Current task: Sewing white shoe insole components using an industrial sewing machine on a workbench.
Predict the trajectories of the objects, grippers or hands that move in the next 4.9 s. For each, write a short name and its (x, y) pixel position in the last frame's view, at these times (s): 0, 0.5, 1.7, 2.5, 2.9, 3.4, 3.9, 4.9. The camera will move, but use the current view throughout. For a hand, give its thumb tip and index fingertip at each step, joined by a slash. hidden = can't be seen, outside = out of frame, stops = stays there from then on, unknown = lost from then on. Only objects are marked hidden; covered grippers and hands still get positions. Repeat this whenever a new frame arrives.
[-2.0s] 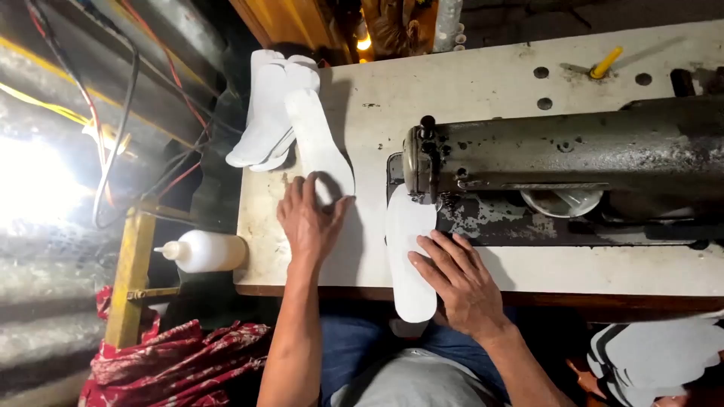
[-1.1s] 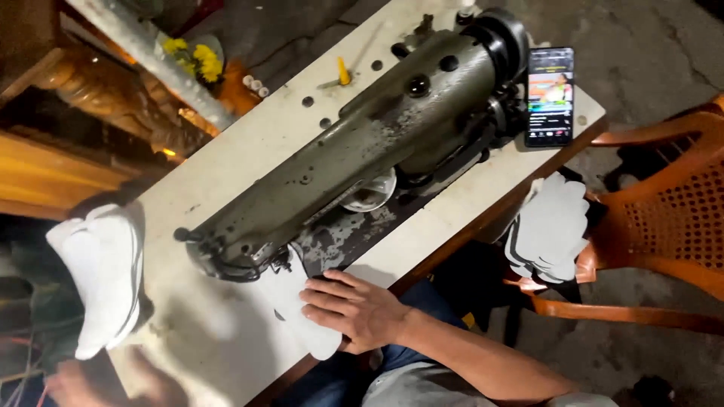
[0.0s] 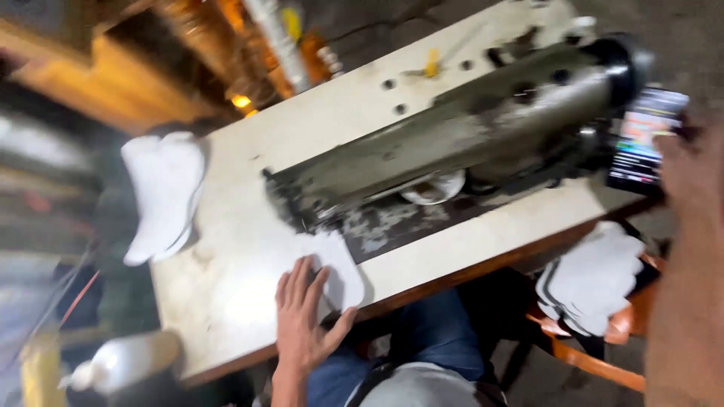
white shoe insole: (326, 251) (320, 246) (334, 236) (321, 220) (322, 212) (325, 209) (318, 200) (304, 198)
left hand: (354, 308)/(329, 272) (347, 299)/(322, 263) (346, 285)/(324, 248) (344, 274)/(317, 241) (337, 269)/(316, 235) (337, 261)/(321, 231) (329, 259)/(312, 224) (329, 252)/(309, 234)
right hand: (655, 140)/(661, 127) (643, 166)/(643, 171) (353, 271)/(351, 241) (352, 271)/(349, 250) (348, 274)/(347, 248) (353, 275)/(349, 246) (348, 278)/(345, 248) (346, 280)/(339, 244)

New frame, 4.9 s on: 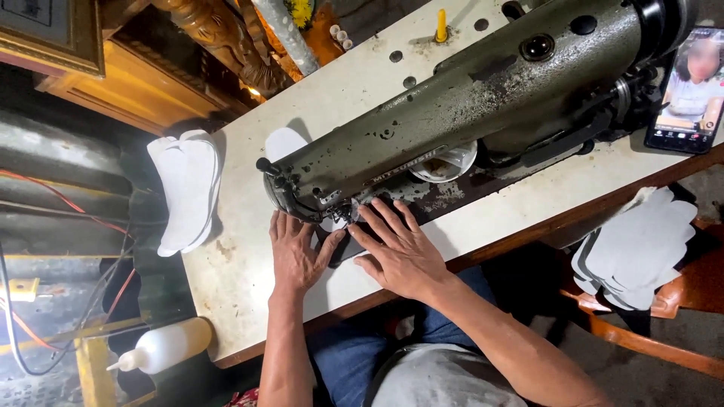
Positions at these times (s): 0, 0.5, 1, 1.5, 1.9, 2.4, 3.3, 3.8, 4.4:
white shoe insole: (311, 183) (286, 213) (291, 248) (304, 269) (330, 274) (338, 267) (338, 267) (336, 263) (335, 256)
left hand: (341, 235)/(321, 219) (341, 243)/(320, 217) (344, 250)/(322, 229) (350, 267)/(329, 241) (359, 296)/(338, 265) (361, 317)/(348, 291) (350, 319)/(342, 300) (348, 316)/(339, 292) (347, 310)/(337, 287)

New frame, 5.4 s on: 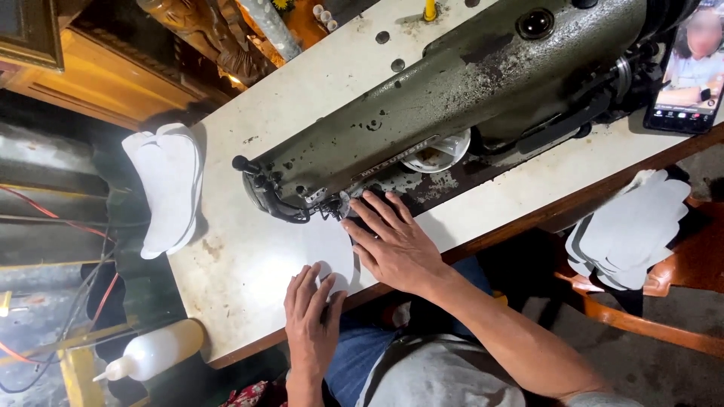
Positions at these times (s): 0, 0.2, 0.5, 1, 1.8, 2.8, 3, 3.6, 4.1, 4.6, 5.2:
white shoe insole: (331, 249) (331, 246) (327, 240) (325, 235) (329, 233) (322, 223) (319, 217) (311, 207) (307, 202) (305, 198) (299, 197)
left hand: (342, 294)/(334, 277) (342, 294)/(333, 276) (341, 291)/(333, 271) (341, 284)/(333, 267) (339, 277)/(331, 260) (333, 265)/(325, 251) (332, 263)/(325, 248) (334, 259)/(324, 242) (330, 249)/(319, 227) (333, 244)/(319, 218) (332, 242)/(317, 219)

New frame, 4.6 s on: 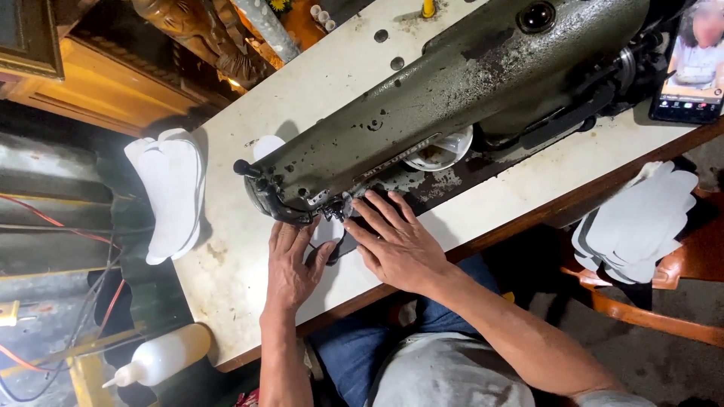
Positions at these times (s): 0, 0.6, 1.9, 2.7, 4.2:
white shoe insole: (305, 199) (299, 198) (285, 210) (285, 225) (303, 262)
left hand: (334, 245)/(320, 218) (333, 242)/(317, 219) (327, 239)/(312, 219) (328, 240)/(306, 220) (333, 288)/(308, 261)

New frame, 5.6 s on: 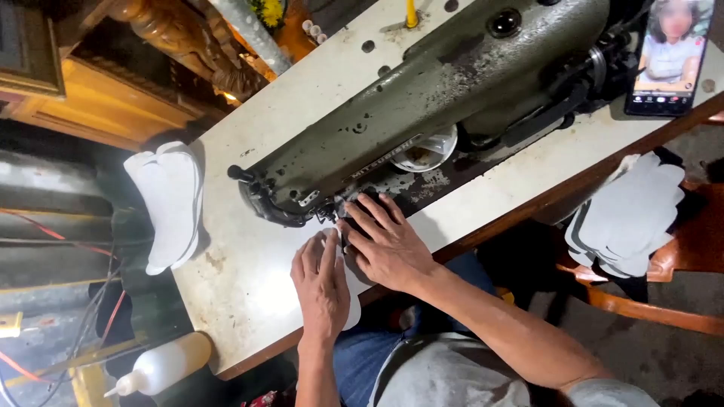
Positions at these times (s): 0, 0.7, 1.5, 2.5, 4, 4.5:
white shoe insole: (336, 275) (338, 269) (336, 257) (334, 245) (335, 239) (330, 230)
left hand: (334, 259)/(334, 233) (338, 263)/(333, 243) (373, 301)/(356, 270) (376, 291)/(350, 260) (365, 276)/(341, 247) (362, 271)/(340, 244)
right hand: (354, 253)/(339, 223) (348, 249)/(340, 220) (366, 242)/(367, 240) (366, 238)/(355, 229) stops

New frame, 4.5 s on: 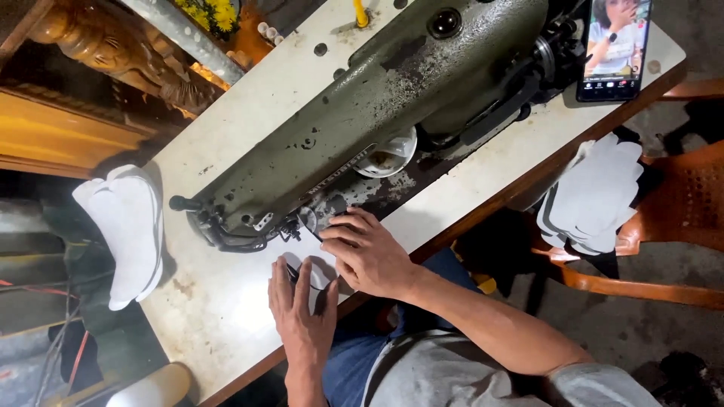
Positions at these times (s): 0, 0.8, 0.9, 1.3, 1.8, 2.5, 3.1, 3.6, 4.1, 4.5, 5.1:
white shoe insole: (296, 246) (293, 244) (296, 241) (291, 238) (285, 231) (279, 215) (275, 208) (275, 200) (267, 196) (263, 196) (245, 228)
left hand: (335, 284)/(308, 259) (328, 280)/(301, 256) (325, 279)/(299, 255) (324, 277)/(297, 252) (318, 272)/(292, 248) (312, 267)/(288, 244) (306, 261)/(284, 244) (308, 257)/(278, 227) (304, 251)/(279, 227) (304, 249)/(283, 240) (301, 260)/(282, 239)
right hand: (334, 255)/(322, 245) (334, 256)/(322, 247) (333, 252)/(323, 247) (327, 256)/(320, 246) (326, 260)/(315, 242) (329, 262)/(315, 243) (326, 263)/(314, 244) (322, 265)/(308, 242) (316, 270)/(306, 240) stops

